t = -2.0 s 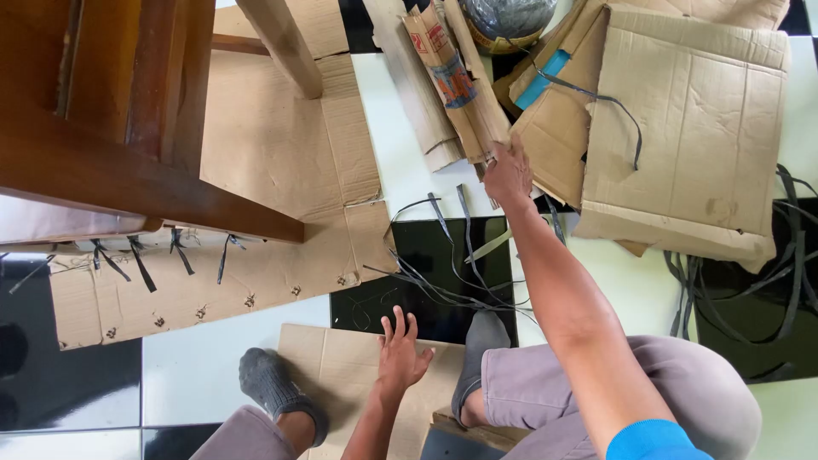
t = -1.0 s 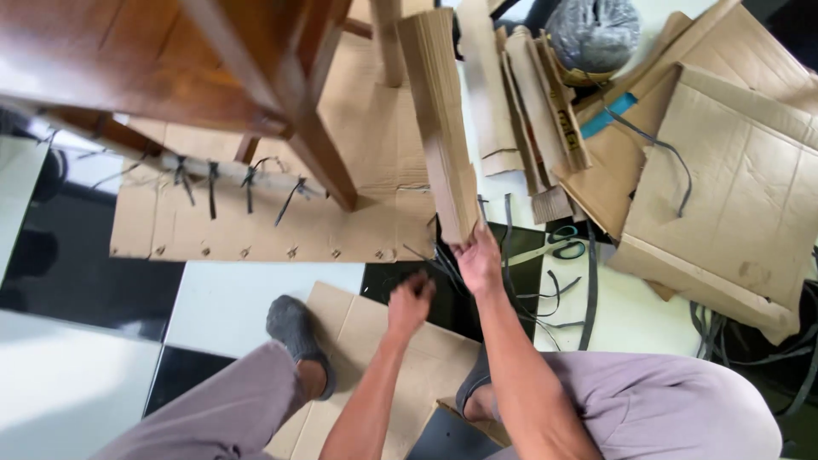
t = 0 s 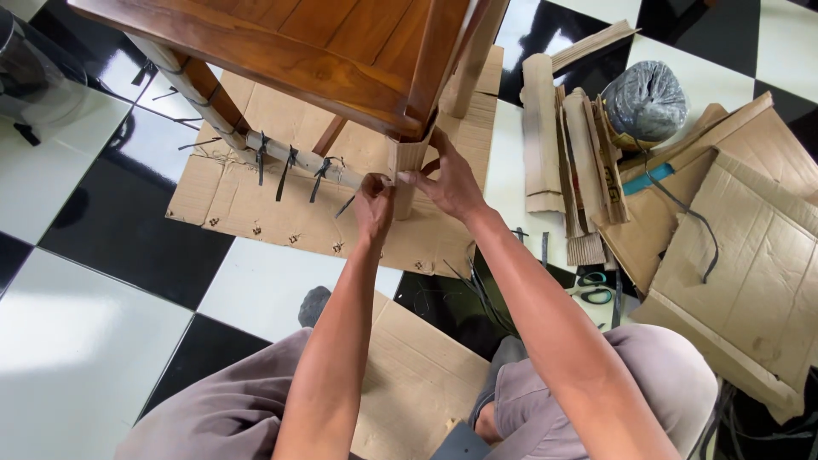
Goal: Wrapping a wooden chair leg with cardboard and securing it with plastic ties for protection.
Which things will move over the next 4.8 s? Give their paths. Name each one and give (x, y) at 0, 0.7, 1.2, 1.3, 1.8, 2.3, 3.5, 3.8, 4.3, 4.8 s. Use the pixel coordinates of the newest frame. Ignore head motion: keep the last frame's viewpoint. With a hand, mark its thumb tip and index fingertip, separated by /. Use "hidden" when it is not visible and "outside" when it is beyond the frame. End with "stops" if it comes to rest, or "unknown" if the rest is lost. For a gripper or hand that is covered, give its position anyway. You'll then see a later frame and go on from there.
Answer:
folded corrugated cardboard strip: (406, 172) (404, 173) (388, 203) (385, 200) (382, 201) (380, 200) (392, 204) (396, 197) (395, 188) (394, 186)
black plastic tie: hidden hidden hidden hidden (461, 297) (478, 238) (444, 233) (461, 210) (433, 174) (408, 186)
left hand: (391, 185)/(390, 184) (414, 182)/(411, 164) (402, 215)/(401, 203) (407, 208)/(393, 193) (412, 206)/(357, 177) (405, 210)/(347, 182) (433, 220)/(429, 217) (419, 202)/(360, 176) (418, 186)/(390, 168) (419, 195)/(405, 168)
right hand: (395, 171)/(423, 121) (395, 182)/(415, 163) (390, 216)/(403, 187) (413, 209)/(420, 186) (479, 300)/(476, 294) (482, 242)/(477, 245) (451, 219)/(447, 227) (470, 205)/(463, 205) (433, 176)/(430, 159) (387, 206)/(393, 156)

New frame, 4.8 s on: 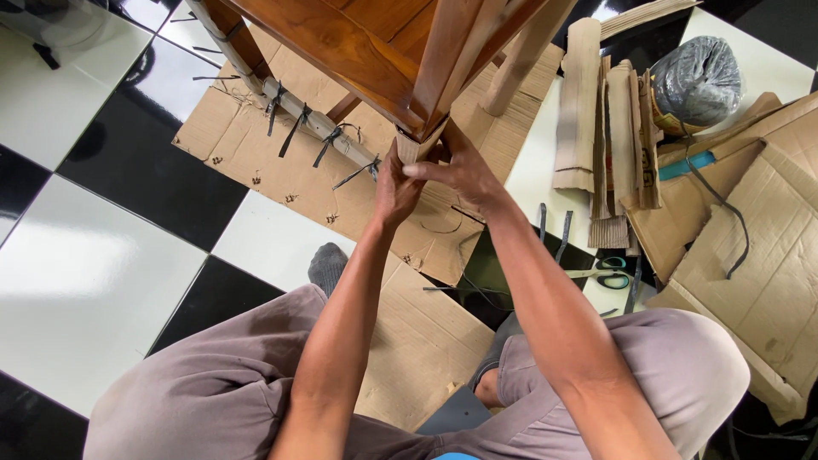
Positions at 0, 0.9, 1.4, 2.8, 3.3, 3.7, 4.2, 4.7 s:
folded corrugated cardboard strip: (414, 153) (411, 149) (416, 154) (427, 143) stops
black plastic tie: (429, 154) (377, 173) (402, 163) (394, 191) (414, 171) (416, 172) (409, 151) (409, 160)
left hand: (439, 166)/(428, 135) (391, 153)/(391, 150) (409, 164)/(406, 166) (409, 178)/(406, 176) (409, 166)/(410, 163) (412, 159)/(413, 163) (403, 152)/(407, 159) (424, 167)/(430, 171)
right hand: (406, 173)/(417, 121) (391, 147)/(415, 123) (417, 154)/(437, 134) (403, 159)/(409, 165) (413, 172)/(413, 181) (417, 177)/(417, 191) (423, 159)/(413, 153) (428, 173)/(405, 158)

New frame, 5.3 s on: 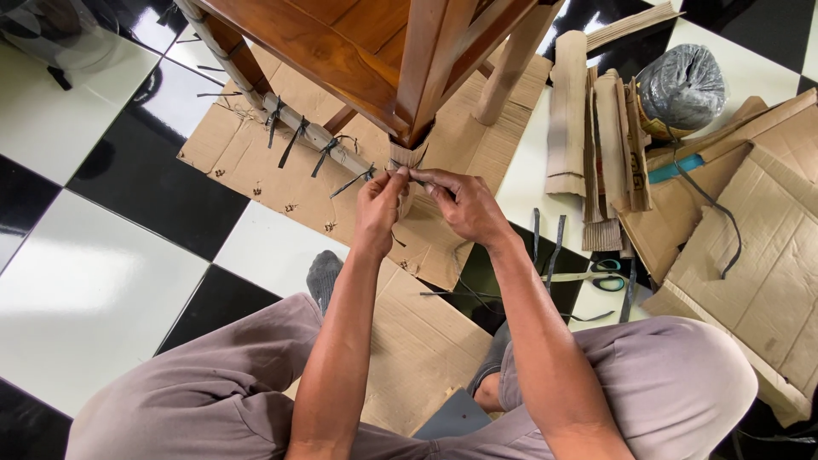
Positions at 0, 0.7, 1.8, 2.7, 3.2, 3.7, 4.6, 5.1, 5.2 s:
left hand: (405, 170)/(412, 183) (398, 169)/(408, 179) (389, 167)/(403, 169) (392, 168)/(401, 184) (376, 143)/(386, 162) (361, 140)/(367, 161) (401, 179)/(408, 180) (411, 177)/(410, 186) (410, 178)/(412, 186)
right hand: (430, 190)/(409, 173) (415, 182)/(401, 171) (416, 176)/(419, 173) (410, 178)/(408, 175) (424, 178)/(421, 173) (421, 169)/(413, 168) (427, 165)/(429, 171) (409, 181)/(402, 164) (408, 179)/(402, 170)

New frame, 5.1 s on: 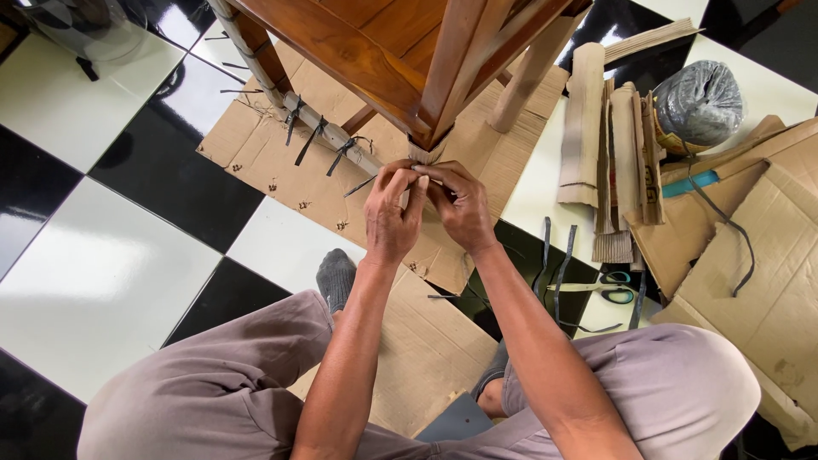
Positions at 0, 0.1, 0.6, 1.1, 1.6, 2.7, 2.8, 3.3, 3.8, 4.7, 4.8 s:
left hand: (424, 177)/(423, 186) (424, 178)/(424, 186) (414, 169)/(416, 174) (417, 167)/(420, 171) (408, 164)/(415, 160) (396, 151)/(402, 157) (395, 150)/(399, 159) (416, 172)/(399, 167) (425, 198)/(416, 196) (442, 280)/(440, 280) (444, 285)/(445, 283)
right hand: (422, 181)/(415, 164) (420, 179)/(415, 170) (418, 175)/(418, 178) (426, 170)/(425, 167) (420, 174)/(422, 168) (444, 183)/(443, 186) (442, 188)/(443, 191) (438, 210)/(440, 205) (451, 228)/(448, 223) (475, 293)/(476, 291) (474, 293)/(474, 294)

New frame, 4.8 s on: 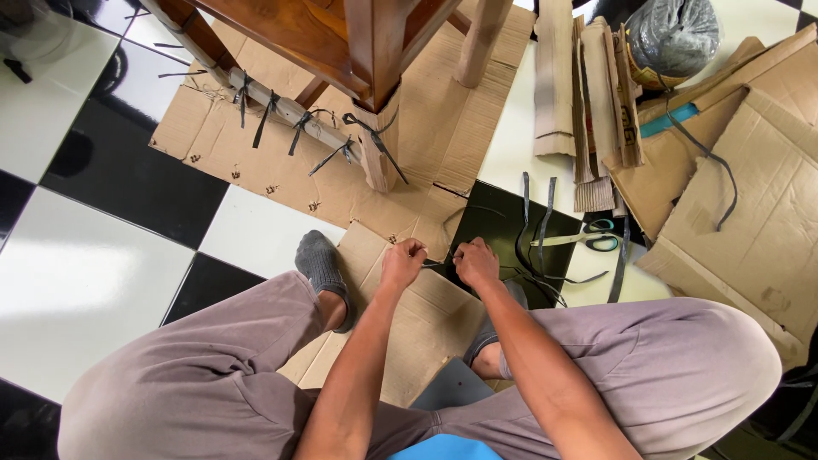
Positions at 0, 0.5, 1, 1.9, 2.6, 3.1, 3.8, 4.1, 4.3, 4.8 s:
black plastic tie: (450, 264) (463, 183) (428, 201) (436, 114) (409, 111) (417, 109) (403, 131) (400, 158) (398, 166) (385, 177)
left hand: (424, 254)/(425, 253) (425, 204)/(431, 209) (430, 207)/(434, 210) (398, 138)/(363, 120) (395, 142)/(373, 100) (400, 141)/(363, 124) (403, 145)/(368, 139) (396, 149)/(370, 156) (400, 153)/(380, 160) (383, 163)/(385, 169)
right hand: (456, 260)/(457, 260) (454, 199)/(451, 195) (440, 198)/(432, 197) (441, 122)/(438, 122) (404, 106)/(403, 112) (410, 110)/(409, 116) (410, 125)/(411, 127) (408, 157)/(402, 159) (402, 170)/(395, 170) (387, 184)/(382, 183)

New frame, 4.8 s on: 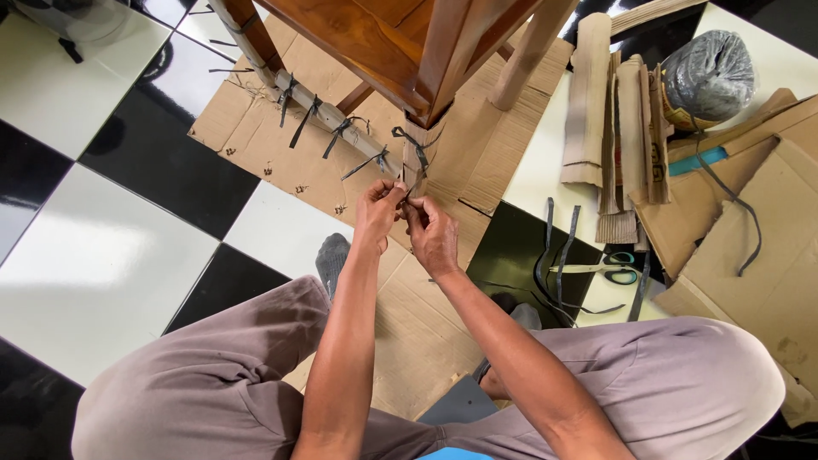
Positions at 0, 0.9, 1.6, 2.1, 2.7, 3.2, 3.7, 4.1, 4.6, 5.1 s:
black plastic tie: (404, 199) (407, 203) (419, 202) (428, 211) (423, 187) (418, 191) (418, 189) (414, 182) (415, 181) (414, 171)
left hand: (404, 184)/(404, 190) (414, 202)/(413, 196) (413, 196)/(417, 200) (417, 186)/(423, 194) (420, 185)/(425, 191) (416, 200)/(416, 200) (383, 169)/(414, 180) (409, 186)/(418, 174) (404, 184)/(401, 186) (394, 173)/(390, 180)
right hand: (406, 206)/(401, 205) (405, 185)/(410, 183) (424, 210)/(424, 213) (438, 230)/(440, 234) (425, 194)/(430, 189) (424, 195)/(417, 187) (425, 187)/(425, 194) (422, 189)/(418, 189) (433, 185)/(432, 181) (437, 174)/(437, 176)

